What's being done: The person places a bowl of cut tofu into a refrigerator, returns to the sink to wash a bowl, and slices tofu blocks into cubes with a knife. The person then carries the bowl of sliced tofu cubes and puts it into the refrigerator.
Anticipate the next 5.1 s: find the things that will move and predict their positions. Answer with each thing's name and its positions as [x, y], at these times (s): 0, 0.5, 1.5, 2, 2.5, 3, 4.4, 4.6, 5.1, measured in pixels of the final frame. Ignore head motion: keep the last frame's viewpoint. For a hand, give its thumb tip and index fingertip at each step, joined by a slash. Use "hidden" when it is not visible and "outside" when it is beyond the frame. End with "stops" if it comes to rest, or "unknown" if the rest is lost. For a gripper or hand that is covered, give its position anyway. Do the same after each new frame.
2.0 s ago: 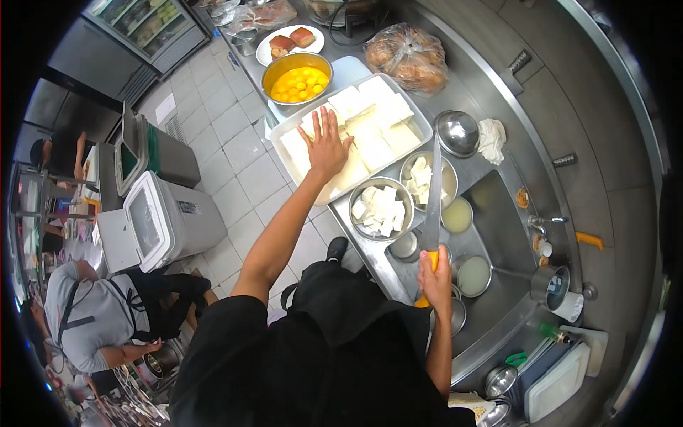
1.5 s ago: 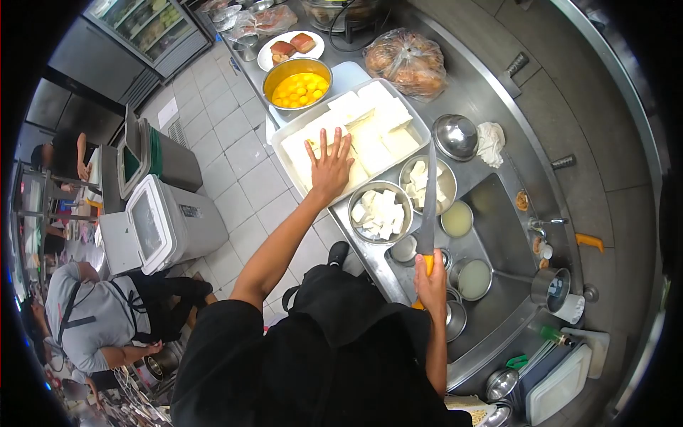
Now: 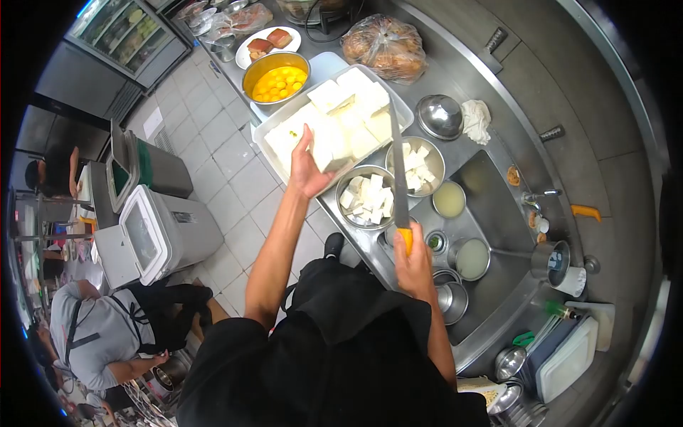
long knife with yellow handle: [401, 197] [383, 173] [378, 186] [373, 203] [388, 218] [430, 228] [371, 182] [369, 181] [370, 218]
white tofu block: [328, 148] [368, 168] [375, 172] [373, 172] [384, 159] [362, 145] [367, 177] [365, 178] [361, 182]
left hand: [307, 122]/[338, 122] [346, 140]/[382, 147] [364, 146]/[380, 150] [345, 140]/[378, 147] [378, 148]/[381, 147] [341, 122]/[370, 126] [339, 150]/[375, 155] [336, 151]/[373, 156] [331, 155]/[371, 161]
right hand: [399, 232]/[403, 225] [379, 215]/[391, 199] [374, 223]/[384, 214] [374, 227]/[383, 221] [396, 240]/[395, 238] [433, 269]/[432, 261] [367, 224]/[377, 210] [367, 224]/[376, 214] [366, 227]/[375, 221]

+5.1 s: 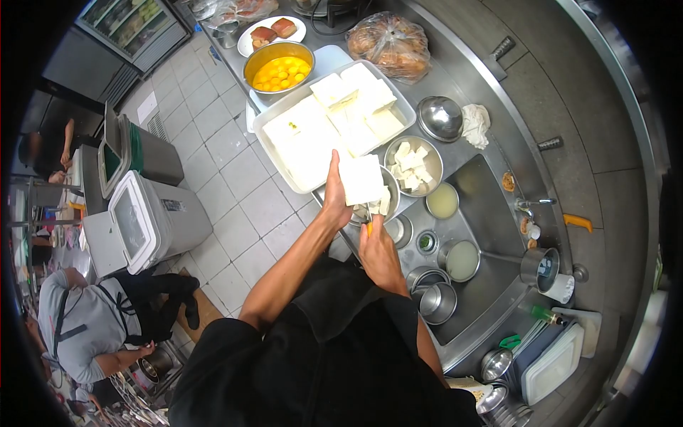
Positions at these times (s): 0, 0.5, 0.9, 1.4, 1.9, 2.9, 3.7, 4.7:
long knife with yellow handle: [368, 216] [361, 184] [358, 188] [415, 188] [410, 191] [408, 184] [417, 190] [373, 200]
white tofu block: [362, 179] [357, 176] [355, 177] [366, 188] [362, 192] [365, 199] [359, 201] [367, 196]
left hand: [332, 150]/[373, 159] [325, 149]/[366, 153] [326, 148]/[368, 152] [337, 160]/[381, 162] [334, 164]/[372, 163] [346, 165]/[364, 171] [344, 173]/[372, 179] [348, 165]/[375, 171]
right hand: [364, 224]/[373, 219] [368, 224]/[376, 215] [367, 231]/[374, 216] [394, 197]/[394, 199] [381, 203]/[387, 199] [373, 215]/[391, 189] [399, 207]/[401, 208] [374, 238]/[374, 223]

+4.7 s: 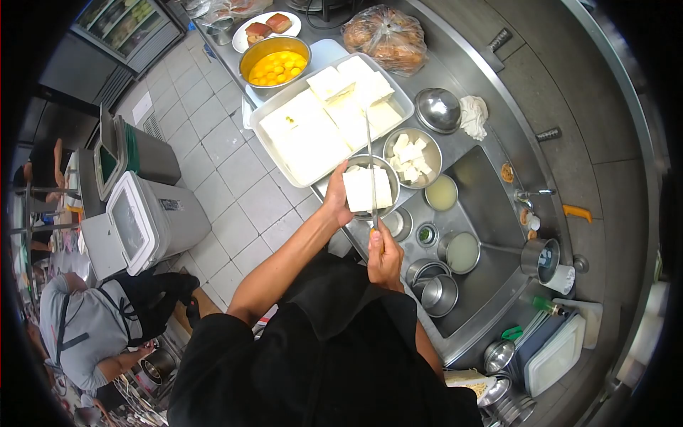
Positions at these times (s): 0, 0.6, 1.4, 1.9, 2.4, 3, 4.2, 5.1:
long knife with yellow handle: [374, 192] [374, 191] [382, 191] [376, 194] [367, 196] [364, 208] [365, 193] [362, 191]
white tofu block: [367, 189] [368, 189] [362, 187] [360, 193] [354, 194] [345, 195] [355, 191] [355, 192]
left hand: [347, 158]/[374, 163] [347, 155]/[378, 164] [343, 155]/[372, 164] [342, 157]/[371, 168] [334, 159]/[366, 169] [330, 158]/[356, 172] [343, 156]/[374, 169] [342, 160]/[373, 171]
right hand: [376, 230]/[375, 216] [377, 229]/[376, 214] [382, 232]/[382, 218] [379, 234]/[377, 221] [375, 230]/[372, 223] [374, 220]/[367, 241] [368, 228]/[367, 220] [371, 222]/[366, 235]

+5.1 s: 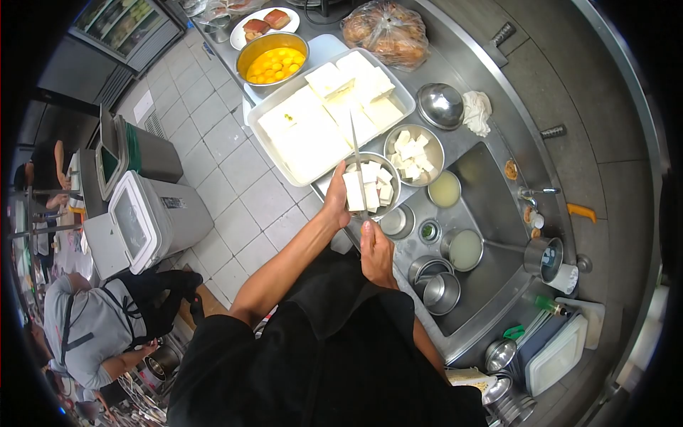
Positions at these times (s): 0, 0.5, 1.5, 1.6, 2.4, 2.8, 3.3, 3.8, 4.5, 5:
long knife with yellow handle: [362, 190] [355, 214] [421, 196] [427, 199] [435, 198] [429, 200] [431, 202] [438, 207] stops
left hand: [341, 159]/[373, 170] [335, 160]/[361, 172] [366, 177]/[363, 158] [370, 185]/[367, 162] [370, 196]/[365, 170] [386, 198]/[390, 186] [385, 188]/[388, 174] [373, 209]/[372, 195] [348, 74]/[340, 58] [340, 76]/[339, 67]
right hand: [370, 221]/[366, 234] [364, 217]/[358, 237] [429, 210]/[407, 213] [434, 215]/[413, 215] [440, 216]/[425, 231] [435, 217]/[421, 232] [436, 221]/[423, 234] [439, 227]/[425, 239] [430, 231]/[427, 245] [429, 230]/[425, 245]

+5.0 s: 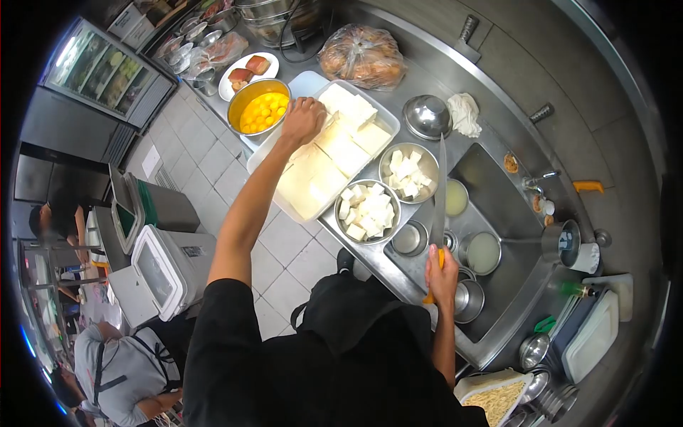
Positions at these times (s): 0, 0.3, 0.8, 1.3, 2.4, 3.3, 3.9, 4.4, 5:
long knife with yellow handle: [440, 222] [441, 220] [444, 222] [435, 213] [557, 116] [548, 75] [130, 197] [85, 233] [81, 237]
left hand: [323, 111]/[320, 104] [316, 129]/[313, 111] [304, 166]/[298, 163] [325, 164]/[323, 159] [250, 203]/[245, 199] [253, 239]/[246, 235] [188, 293]/[184, 291] [218, 352]/[219, 356] [221, 318]/[223, 318]
right hand: [432, 243]/[431, 259] [434, 243]/[433, 258] [437, 244]/[434, 255] [428, 240]/[435, 235] [568, 126]/[571, 118] [563, 89]/[564, 84] [140, 197]/[136, 184] [82, 234]/[84, 235] [80, 241]/[82, 240]

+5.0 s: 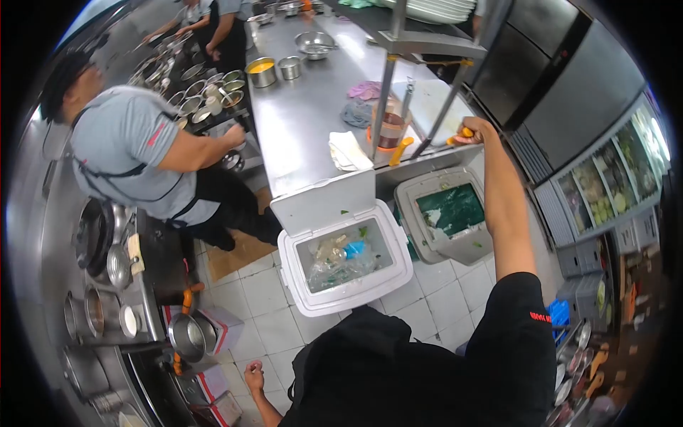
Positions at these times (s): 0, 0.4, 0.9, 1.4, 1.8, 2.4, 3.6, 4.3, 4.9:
left hand: [258, 360]/[258, 360] [258, 400]/[254, 402] outside outside outside outside outside outside outside
right hand: [456, 128]/[454, 130] [411, 152]/[408, 149] [217, 414]/[209, 412] outside outside outside outside outside outside

